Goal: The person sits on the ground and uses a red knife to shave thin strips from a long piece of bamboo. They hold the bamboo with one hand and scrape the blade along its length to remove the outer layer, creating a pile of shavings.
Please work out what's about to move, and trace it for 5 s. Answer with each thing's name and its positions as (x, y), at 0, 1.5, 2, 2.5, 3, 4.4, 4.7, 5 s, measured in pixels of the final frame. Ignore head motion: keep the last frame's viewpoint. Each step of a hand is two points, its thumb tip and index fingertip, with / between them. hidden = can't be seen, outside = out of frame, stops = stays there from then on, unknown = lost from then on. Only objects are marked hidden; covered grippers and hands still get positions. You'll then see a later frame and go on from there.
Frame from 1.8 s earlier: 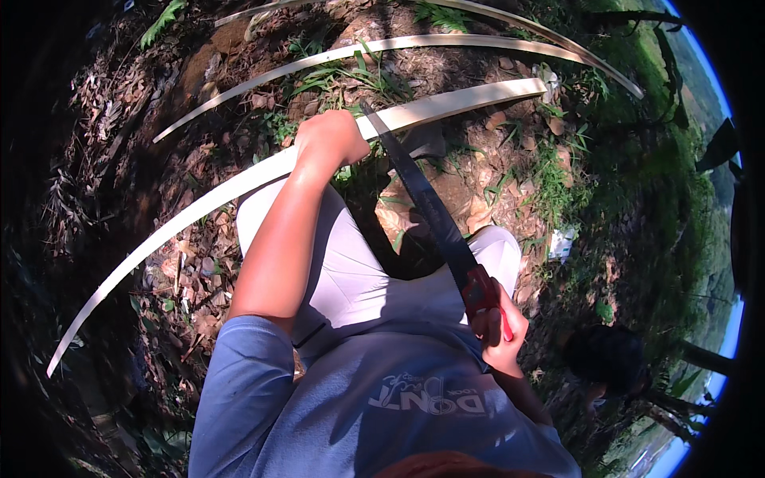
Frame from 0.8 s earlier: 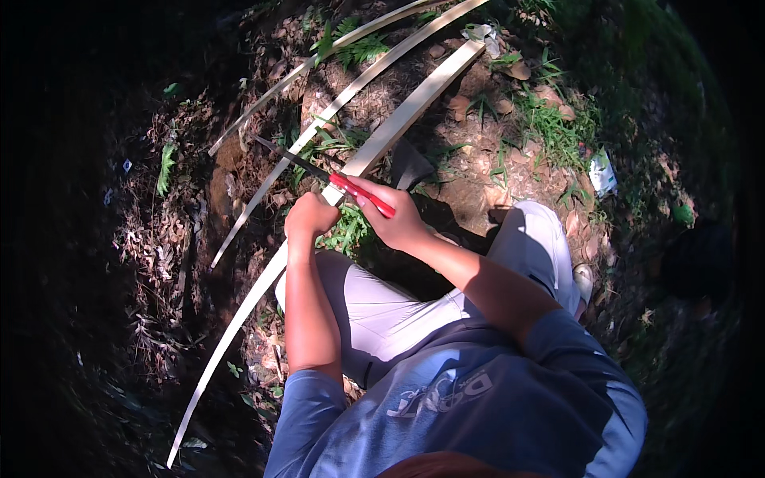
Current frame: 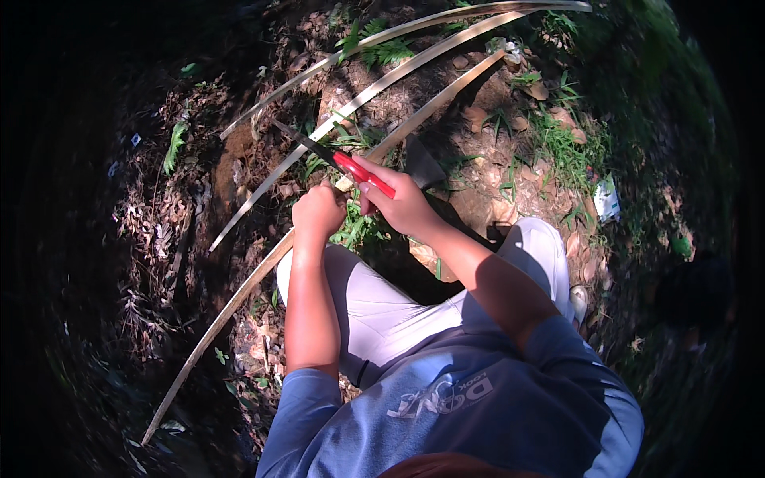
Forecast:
hand saw with red handle: (331, 157) (325, 160) (425, 227) (363, 179) (356, 173) (405, 211) (431, 229) (410, 210)
right hand: (361, 189)/(353, 158) (356, 163)/(350, 143) (489, 277)/(482, 252) (404, 187)/(395, 172) (398, 198)/(390, 180) (462, 255)/(454, 236) (511, 284)/(500, 256) (475, 238)/(464, 219)

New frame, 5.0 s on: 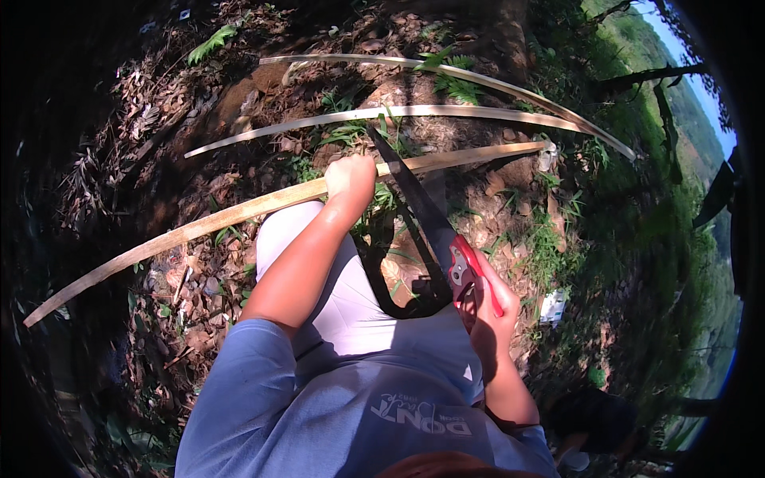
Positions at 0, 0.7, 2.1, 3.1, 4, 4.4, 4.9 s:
hand saw with red handle: (435, 225) (389, 133) (419, 205) (382, 150) (412, 231) (420, 228) (377, 133)
right hand: (479, 276)/(472, 256) (407, 168)/(409, 151) (452, 247)/(452, 223) (396, 188)/(401, 169) (436, 293)/(439, 270) (451, 290)/(450, 270) (388, 159)/(393, 142)

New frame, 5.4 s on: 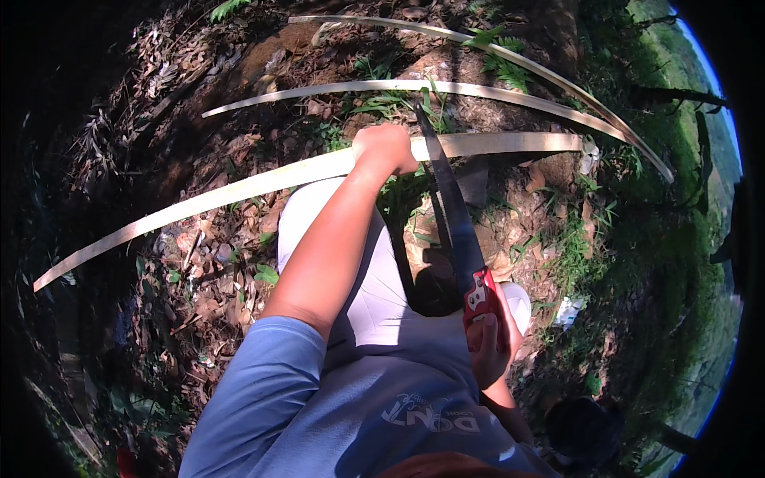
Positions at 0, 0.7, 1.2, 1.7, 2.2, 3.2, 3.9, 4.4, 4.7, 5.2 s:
hand saw with red handle: (461, 233) (421, 104) (453, 218) (447, 186) (422, 122) (440, 162) (432, 154) (470, 254) (478, 244) (421, 106)
right hand: (490, 313)/(491, 284) (437, 132)/(439, 115) (478, 292)/(479, 269) (473, 243)/(476, 219) (441, 168)/(444, 149) (465, 210)/(467, 187) (452, 206)/(455, 183) (497, 343)/(504, 314) (513, 318)/(516, 291) (440, 137)/(442, 118)

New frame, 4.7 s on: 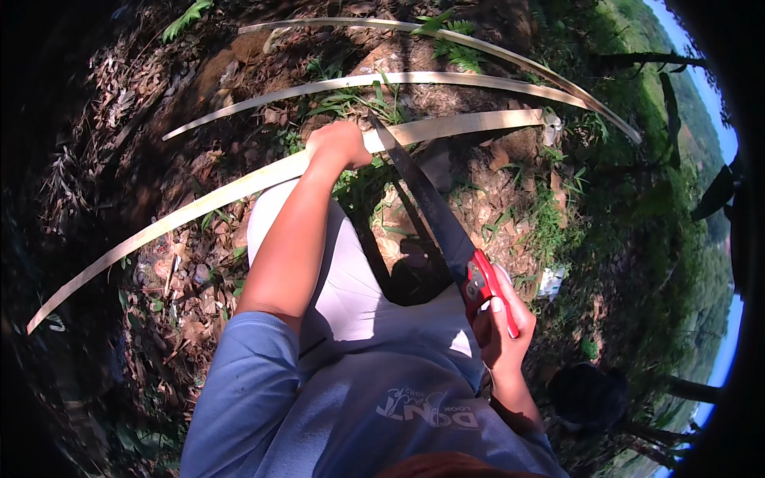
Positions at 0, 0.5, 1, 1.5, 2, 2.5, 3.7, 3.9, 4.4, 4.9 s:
hand saw with red handle: (446, 229) (373, 101) (402, 159) (425, 222) (434, 214) (378, 116) (441, 246) (437, 236) (400, 139) (400, 136)
right hand: (492, 299)/(491, 271) (395, 128)/(396, 110) (432, 216)/(435, 192) (466, 324)/(467, 264) (480, 277)/(478, 252) (405, 147)/(408, 127) (484, 328)/(484, 298) (482, 311)/(483, 280) (442, 167)/(434, 152) (430, 145)/(425, 136)

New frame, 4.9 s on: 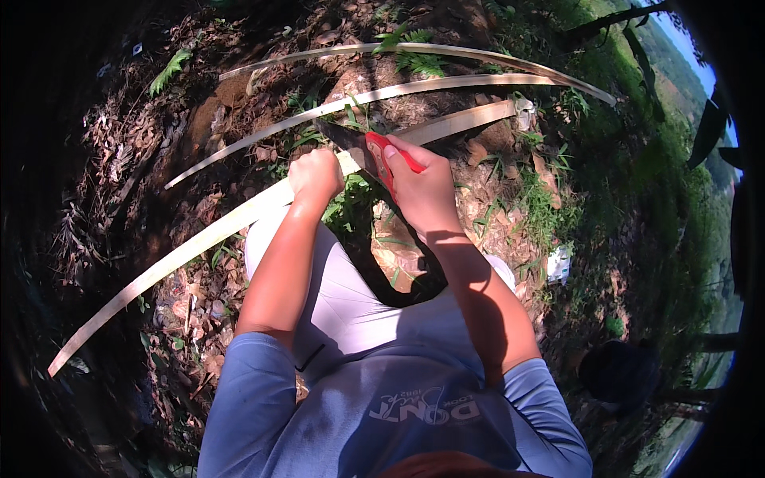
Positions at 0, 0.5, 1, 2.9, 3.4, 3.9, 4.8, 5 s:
hand saw with red handle: (361, 148) (362, 146) (345, 129) (345, 134) (342, 125) (383, 199) (416, 242) (419, 236)
right hand: (388, 150)/(385, 144) (382, 172)/(384, 157) (360, 147)/(362, 133) (370, 150)/(370, 135) (362, 155)/(364, 137) (415, 250)/(416, 229) (464, 310)/(464, 284) (467, 303)/(466, 280)

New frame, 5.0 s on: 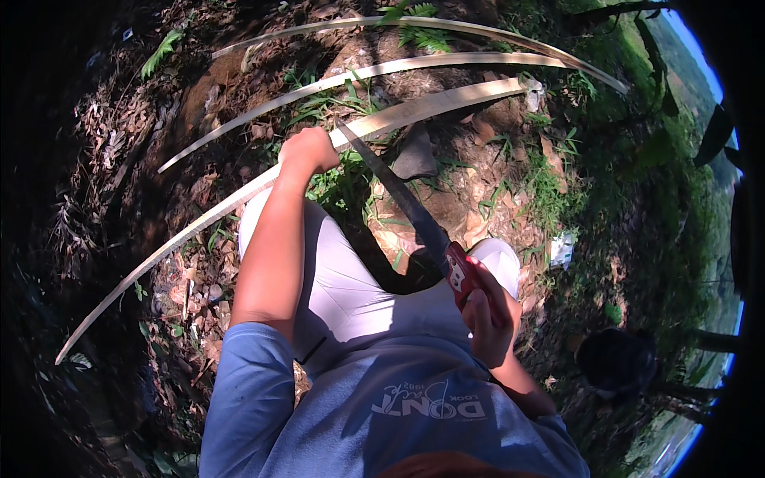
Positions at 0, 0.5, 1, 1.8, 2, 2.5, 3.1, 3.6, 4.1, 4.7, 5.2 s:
hand saw with red handle: (424, 221) (365, 169) (378, 157) (380, 156) (378, 158) (373, 156) (336, 106) (402, 172) (398, 163) (350, 115) (428, 216)
long wide bamboo strip: (261, 183) (261, 179) (295, 152) (287, 144) (290, 146) (265, 179) (262, 188) (258, 185) (256, 182) (257, 179) (265, 180)
left hand: (322, 160)/(318, 153) (324, 164)/(320, 157) (315, 150)/(309, 144) (311, 147)/(300, 139) (314, 150)/(303, 142) (323, 156)/(317, 150) (335, 164)/(329, 155) (356, 155)/(346, 143) (360, 153)/(349, 139) (351, 154)/(342, 141) (350, 154)/(338, 144)
right hand: (475, 294)/(473, 269) (378, 211)/(383, 183) (386, 202)/(391, 172) (384, 200)/(389, 171) (381, 201)/(386, 173) (388, 205)/(394, 173) (367, 136)/(367, 118) (459, 235)/(459, 210) (457, 209)/(452, 185) (387, 150)/(385, 130) (487, 285)/(486, 255)

